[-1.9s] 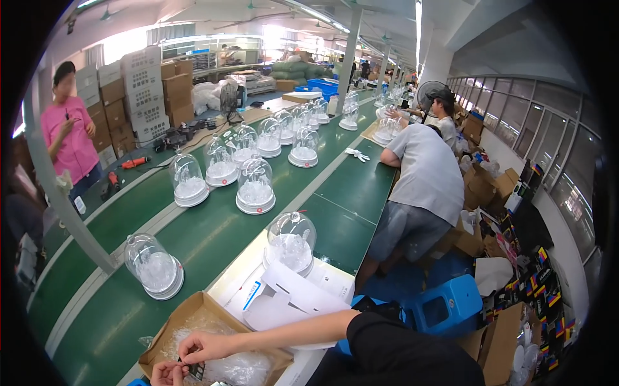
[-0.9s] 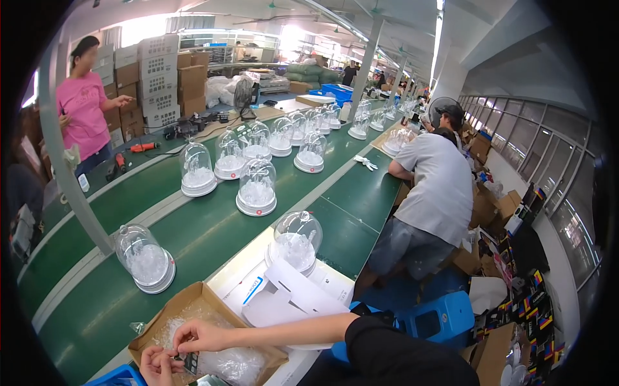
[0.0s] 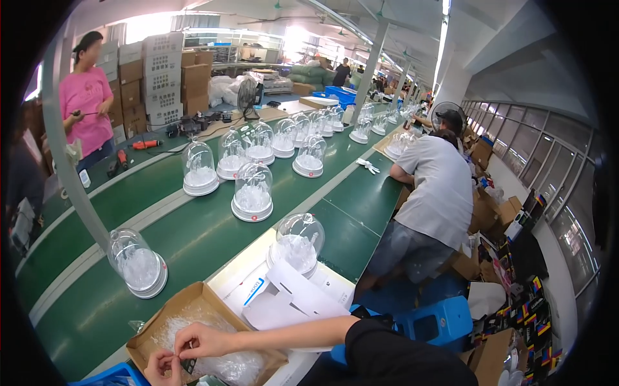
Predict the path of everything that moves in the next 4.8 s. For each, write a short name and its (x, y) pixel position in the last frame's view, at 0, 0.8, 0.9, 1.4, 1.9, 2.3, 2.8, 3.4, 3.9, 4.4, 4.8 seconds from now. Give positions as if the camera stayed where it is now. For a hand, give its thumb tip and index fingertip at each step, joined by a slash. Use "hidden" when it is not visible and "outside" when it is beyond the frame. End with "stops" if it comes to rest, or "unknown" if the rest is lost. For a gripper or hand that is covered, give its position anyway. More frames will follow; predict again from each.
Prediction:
green and white hang tag: (187, 364) (189, 363) (189, 362) (199, 367) (200, 364) (193, 344) (205, 351) (218, 346) (210, 346) (179, 335) (115, 285)
left hand: (176, 359)/(170, 353) (178, 357)/(172, 349) (178, 357)/(173, 349) (185, 357)/(178, 350) (185, 352)/(176, 347) (200, 354)/(182, 335) (199, 350)/(196, 342) (216, 339)/(212, 335) (207, 343)/(206, 330) (175, 326)/(168, 310) (104, 271)/(98, 260)
right hand: (184, 358)/(183, 356) (187, 354)/(186, 351) (188, 354)/(187, 351) (192, 355)/(191, 351) (192, 349)/(191, 347) (193, 328)/(191, 329) (202, 319)/(201, 320) (219, 320)/(217, 319) (212, 323)/(211, 319) (176, 295)/(177, 296) (106, 248)/(108, 245)

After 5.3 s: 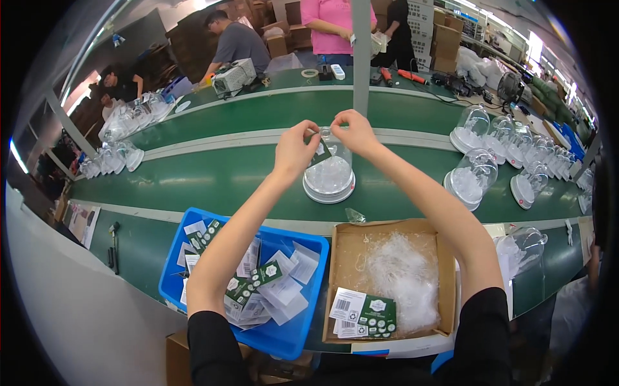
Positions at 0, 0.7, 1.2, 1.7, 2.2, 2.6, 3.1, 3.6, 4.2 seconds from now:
clear dome lamp with white base: (329, 168) (329, 168) (329, 168) (329, 168) (329, 168) (292, 141) (340, 74) (417, 137) (417, 137)
green and white hang tag: (320, 152) (303, 159) (301, 157) (295, 160) (298, 142) (292, 88) (361, 45) (416, 111) (416, 111)
left hand: (317, 138)/(314, 133) (314, 142)/(311, 134) (309, 133)/(304, 126) (306, 134)/(305, 131) (293, 134)/(291, 130) (283, 110)/(280, 109) (300, 83)/(298, 77) (311, 114)/(305, 112) (314, 142)/(315, 135)
right hand: (332, 128)/(335, 127) (326, 130)/(329, 129) (321, 133)/(323, 131) (312, 135)/(314, 132) (321, 145)/(325, 139) (369, 205)/(374, 166) (361, 211)/(369, 170) (359, 206)/(366, 168) (355, 202)/(363, 165)

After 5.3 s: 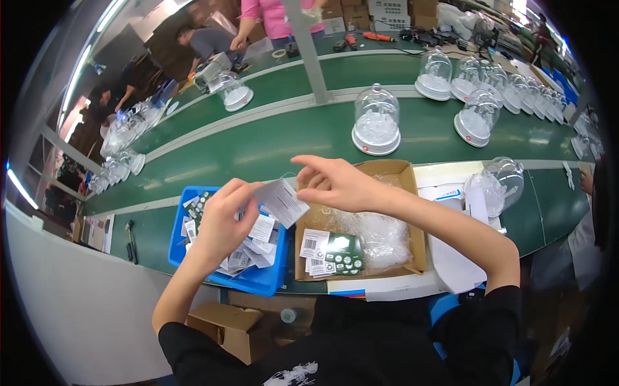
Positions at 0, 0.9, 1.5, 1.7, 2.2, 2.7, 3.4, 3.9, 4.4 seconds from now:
green and white hang tag: (281, 202) (326, 218) (330, 212) (334, 208) (341, 156) (346, 112) (335, 120) (329, 118) (322, 122)
left hand: (253, 201)/(261, 187) (323, 208)/(324, 193) (322, 203)/(326, 189) (328, 199)/(339, 176) (335, 132)/(335, 128) (335, 95)/(332, 93) (327, 101)/(326, 93) (336, 94)/(334, 93) (325, 102)/(323, 98)
right hand: (304, 193)/(296, 163) (352, 207)/(345, 185) (360, 176)/(355, 169) (359, 162)/(357, 156) (349, 120)/(348, 121) (347, 89)/(349, 88) (342, 96)/(345, 94) (341, 95)/(340, 90) (342, 101)/(343, 94)

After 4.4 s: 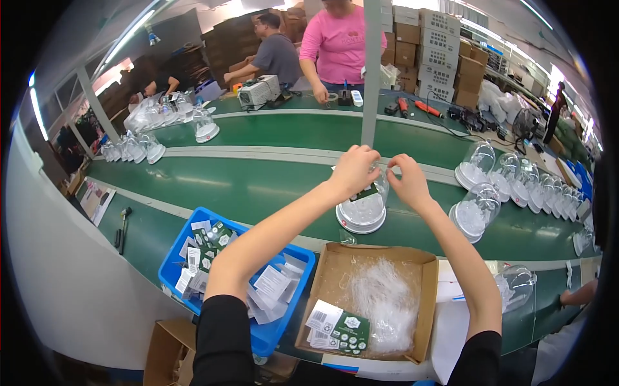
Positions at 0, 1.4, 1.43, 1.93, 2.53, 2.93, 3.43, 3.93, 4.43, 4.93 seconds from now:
clear dome lamp with white base: (362, 201) (365, 95) (365, 112) stops
green and white hang tag: hidden hidden hidden (274, 280) (292, 277) (365, 277) (361, 290) (378, 286) (382, 293) (392, 300)
left hand: (375, 172)/(373, 167) (329, 117)/(332, 110) (335, 124)/(338, 118) (271, 293)/(274, 273) (276, 252)/(284, 248) (344, 280)/(349, 270) (355, 280)/(370, 274) (368, 300)/(364, 293) (380, 300)/(386, 283) (381, 281)/(397, 267)
right hand: (390, 175)/(393, 168) (382, 242)/(395, 208) (386, 242)/(400, 208) (379, 236)/(390, 210) (360, 271)/(361, 244) (376, 284)/(378, 266) (405, 283)/(396, 275) (419, 275)/(412, 270) stops

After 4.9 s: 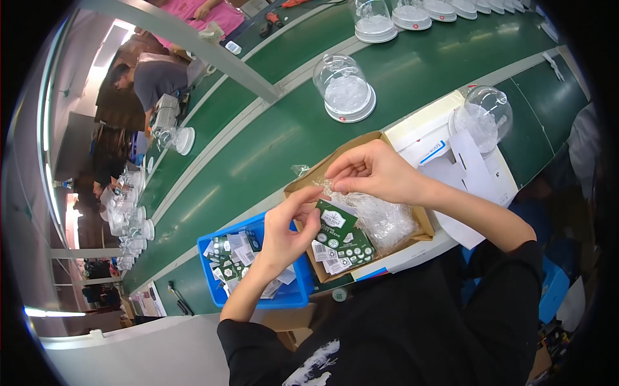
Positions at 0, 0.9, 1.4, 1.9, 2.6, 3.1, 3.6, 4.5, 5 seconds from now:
clear dome lamp with white base: (345, 89) (345, 89) (345, 89) (345, 89) (345, 89) (345, 89) (345, 89) (345, 89) (295, 117)
green and white hang tag: (333, 221) (324, 147) (319, 118) (305, 105) (295, 106) (287, 111) (284, 117) (273, 131) (268, 138)
left hand: (315, 210)/(318, 191) (312, 133)/(320, 118) (306, 104)/(314, 93) (300, 84)/(299, 84) (294, 92)/(290, 86) (291, 95)/(288, 93) (288, 102)/(283, 95) (284, 106)/(280, 104) (271, 116)/(269, 108)
right hand: (339, 187)/(330, 180) (334, 109)/(329, 105) (326, 86)/(322, 87) (312, 75)/(313, 74) (308, 84)/(312, 81) (302, 91)/(306, 88) (299, 94)/(302, 91) (288, 102)/(290, 99) (307, 103)/(305, 90)

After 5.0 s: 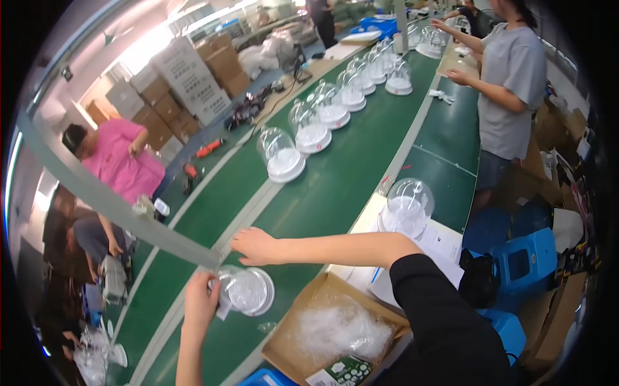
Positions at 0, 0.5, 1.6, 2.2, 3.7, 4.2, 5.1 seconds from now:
clear dome lamp with white base: (244, 290) (182, 297) (141, 330) stops
green and white hang tag: (223, 308) (160, 295) hidden hidden hidden hidden hidden
green and white hang tag: (339, 372) (339, 372) (339, 372) (339, 372) (339, 372) (339, 372) (332, 357)
left hand: (219, 286)/(214, 279) (152, 273)/(150, 275) (236, 319)/(226, 303) (313, 324)/(309, 322) (307, 319)/(304, 319) (312, 319)/(309, 318) (327, 343)/(323, 337)
right hand: (247, 261)/(241, 248) (286, 252)/(281, 217) (287, 254)/(280, 216) (331, 304)/(324, 292) (327, 303)/(324, 301) (320, 312)/(319, 310) (326, 313)/(322, 312)

